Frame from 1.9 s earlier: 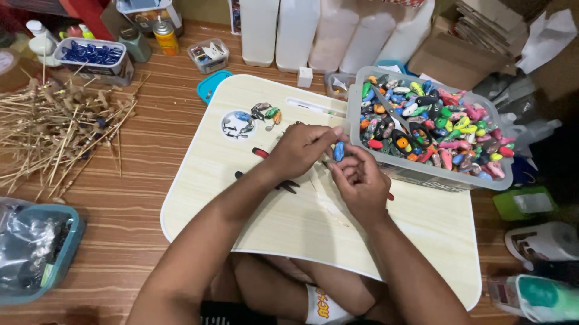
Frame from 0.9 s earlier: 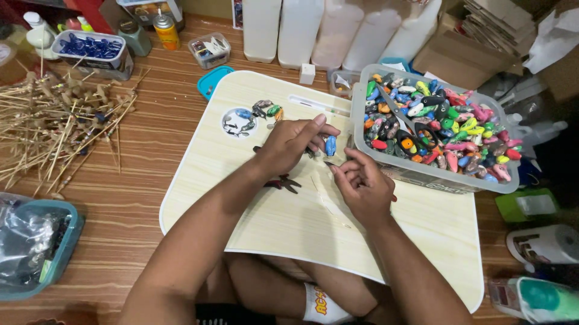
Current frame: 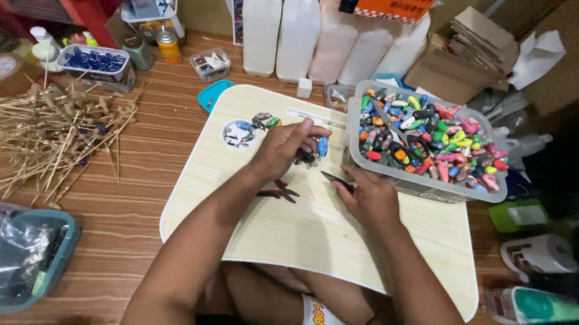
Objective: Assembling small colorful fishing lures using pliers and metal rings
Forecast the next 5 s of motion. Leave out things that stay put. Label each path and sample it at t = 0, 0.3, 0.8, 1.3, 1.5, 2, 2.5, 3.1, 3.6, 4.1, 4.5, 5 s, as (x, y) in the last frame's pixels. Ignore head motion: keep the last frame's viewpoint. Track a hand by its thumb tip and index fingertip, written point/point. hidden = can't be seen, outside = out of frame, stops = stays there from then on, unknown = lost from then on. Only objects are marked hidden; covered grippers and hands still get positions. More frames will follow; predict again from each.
blue fishing lure: (323, 146) (338, 158) (343, 165) (341, 162) (339, 159) (275, 112) (272, 120) hidden hidden hidden hidden (280, 129)
red-handled long-nose pliers: (353, 189) (340, 182) (340, 182) (340, 182) (340, 182) (348, 191) (351, 188) (358, 192) stops
black-handled scissors: (394, 132) (394, 132) (394, 132) (394, 132) (394, 132) (394, 132) (394, 132) (394, 132) (406, 133) (334, 176) (321, 187) (337, 195)
left hand: (307, 119)/(327, 131) (327, 161)/(338, 144) (332, 166)/(342, 150) (333, 164)/(338, 148) (331, 163)/(334, 148) (271, 110)/(281, 102) (269, 121)/(276, 118) (293, 135)/(306, 134) (304, 138)/(315, 137) (290, 109)/(300, 101) (317, 135)/(330, 129) (343, 162)/(361, 138)
right hand: (339, 184)/(343, 166) (339, 178)/(350, 158) (347, 176)/(353, 162) (342, 179)/(349, 159) (342, 179)/(353, 158) (333, 184)/(332, 171) (329, 190)/(328, 175) (385, 158)/(390, 153) (410, 152)/(422, 141) (340, 182)/(345, 172) (346, 201)/(344, 191) (428, 164)/(431, 160)

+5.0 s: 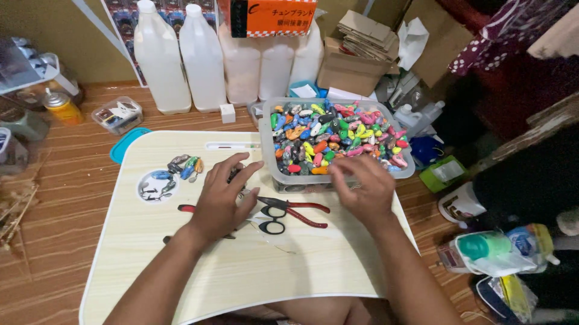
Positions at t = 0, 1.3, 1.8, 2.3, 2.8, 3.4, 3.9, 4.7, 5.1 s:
left hand: (256, 188)/(263, 161) (277, 208)/(287, 176) stops
right hand: (333, 166)/(333, 162) (328, 161)/(331, 150) (299, 183)/(301, 161) (307, 179)/(312, 159) (312, 176)/(315, 160) (329, 170)/(329, 160) (416, 146)/(416, 137) (387, 151)/(398, 135) (388, 150)/(405, 130)

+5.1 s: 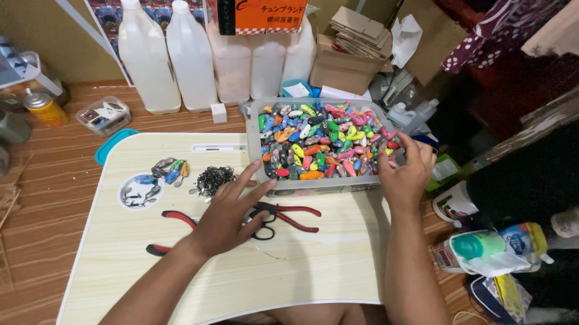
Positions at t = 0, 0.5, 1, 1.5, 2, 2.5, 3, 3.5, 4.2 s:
whitish patterned fishing lure: hidden hidden (374, 143) (352, 150) (353, 156) (339, 151) hidden hidden hidden
right hand: (380, 154)/(397, 133) (362, 151)/(359, 144) (374, 150)/(381, 147) (353, 155)/(356, 151) (346, 158)/(359, 165) (336, 158)/(340, 157) (307, 155)/(305, 146) (302, 147)/(300, 132) (306, 147)/(309, 141)

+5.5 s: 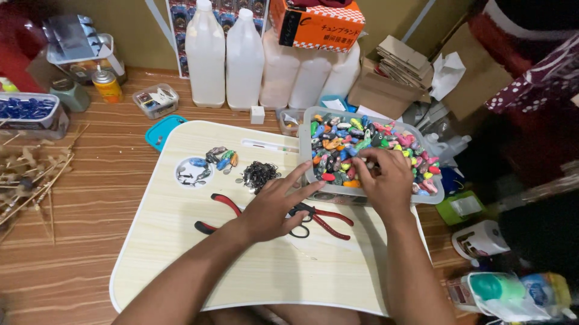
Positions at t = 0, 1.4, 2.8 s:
white fishing lure with green markings: (343, 125) (357, 124) (319, 202)
left hand: (305, 211)/(324, 182) (305, 214)/(325, 186) (310, 207)/(315, 197)
right hand: (354, 160)/(361, 155) (362, 134)/(361, 126) (321, 215)/(320, 197)

